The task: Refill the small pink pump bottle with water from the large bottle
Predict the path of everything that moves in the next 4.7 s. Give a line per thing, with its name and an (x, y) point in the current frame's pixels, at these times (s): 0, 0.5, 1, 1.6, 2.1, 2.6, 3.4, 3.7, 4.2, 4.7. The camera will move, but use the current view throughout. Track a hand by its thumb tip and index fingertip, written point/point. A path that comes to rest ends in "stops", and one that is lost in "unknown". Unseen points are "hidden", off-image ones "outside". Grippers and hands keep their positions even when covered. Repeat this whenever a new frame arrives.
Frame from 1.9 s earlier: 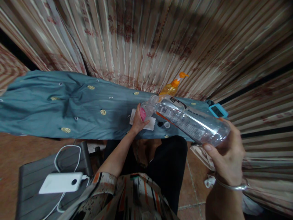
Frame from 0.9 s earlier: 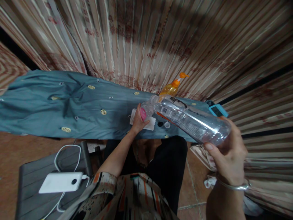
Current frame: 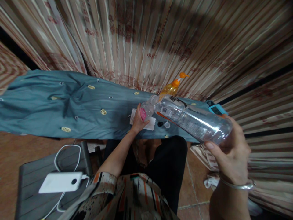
right hand: (198, 140)/(222, 114) (200, 140)/(225, 113) (201, 138)/(225, 111) (200, 138)/(228, 108) (200, 137)/(229, 108) (201, 136)/(228, 107) (201, 135)/(228, 107) (201, 134)/(227, 106) stops

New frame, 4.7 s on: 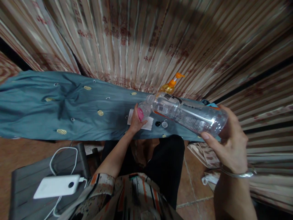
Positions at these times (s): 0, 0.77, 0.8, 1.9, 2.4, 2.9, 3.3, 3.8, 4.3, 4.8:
large clear plastic bottle: (189, 114) (189, 111) (189, 111) (190, 109) (190, 109) (190, 108) (191, 108) (191, 107) stops
right hand: (197, 132)/(217, 105) (199, 129)/(220, 101) (199, 129)/(221, 101) (198, 127)/(219, 96) (199, 126)/(218, 94) (199, 124)/(218, 92) (199, 123)/(217, 91) (200, 122)/(217, 89) (201, 121)/(217, 88) (200, 122)/(218, 87)

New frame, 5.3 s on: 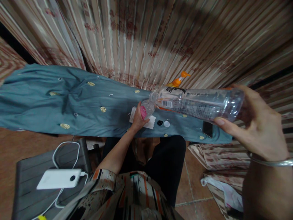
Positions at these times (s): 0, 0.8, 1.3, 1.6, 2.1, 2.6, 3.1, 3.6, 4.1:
large clear plastic bottle: (197, 103) (197, 102) (198, 100) (197, 100) (197, 98) (197, 97) (198, 96) (196, 106) (182, 120)
right hand: (208, 119)/(228, 83) (208, 117)/(226, 82) (208, 115)/(229, 80) (209, 115)/(228, 78) (209, 113)/(229, 78) (210, 113)/(229, 75) (210, 113)/(229, 71) (207, 120)/(221, 94) (197, 130)/(190, 124)

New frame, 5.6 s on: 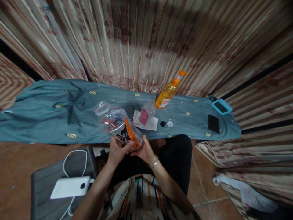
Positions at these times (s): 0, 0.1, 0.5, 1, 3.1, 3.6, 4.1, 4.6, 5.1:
large clear plastic bottle: (121, 127) (118, 125) (109, 109) (111, 111) (113, 112) (111, 110) (110, 109) stops
white bottle cap: (170, 124) (170, 124) (170, 124) (170, 124) hidden (104, 91) stops
black bottle cap: (163, 123) (163, 123) (163, 123) (163, 123) (163, 123) (163, 123) (163, 124) (167, 110) (152, 103)
right hand: (142, 134)/(131, 141) (141, 135)/(132, 140) (167, 130)/(167, 128) (168, 122)/(170, 119) unknown

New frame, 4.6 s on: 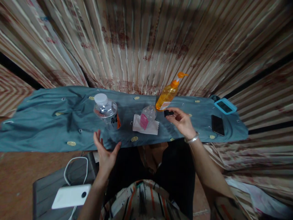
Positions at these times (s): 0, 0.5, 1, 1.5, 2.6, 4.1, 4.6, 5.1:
small bottle with pink label: (147, 117) (148, 116) (149, 115) (148, 117) (148, 116) (135, 117) (137, 118) (138, 118)
black bottle cap: (168, 113) (151, 107) (152, 107) (150, 108) (152, 108) (134, 108) (138, 109) (139, 111)
left hand: (122, 141)/(97, 130) (155, 126)/(141, 105) (154, 125)/(146, 109) (153, 125)/(145, 108) (154, 124)/(145, 109) (142, 126)/(131, 110) (143, 126)/(132, 110) (143, 128)/(130, 108)
right hand: (164, 116)/(163, 111) (154, 110)/(147, 107) (151, 111)/(146, 103) (149, 111)/(150, 107) (149, 111)/(149, 105) (149, 121)/(149, 118) (135, 118)/(137, 114) (138, 111)/(139, 107)

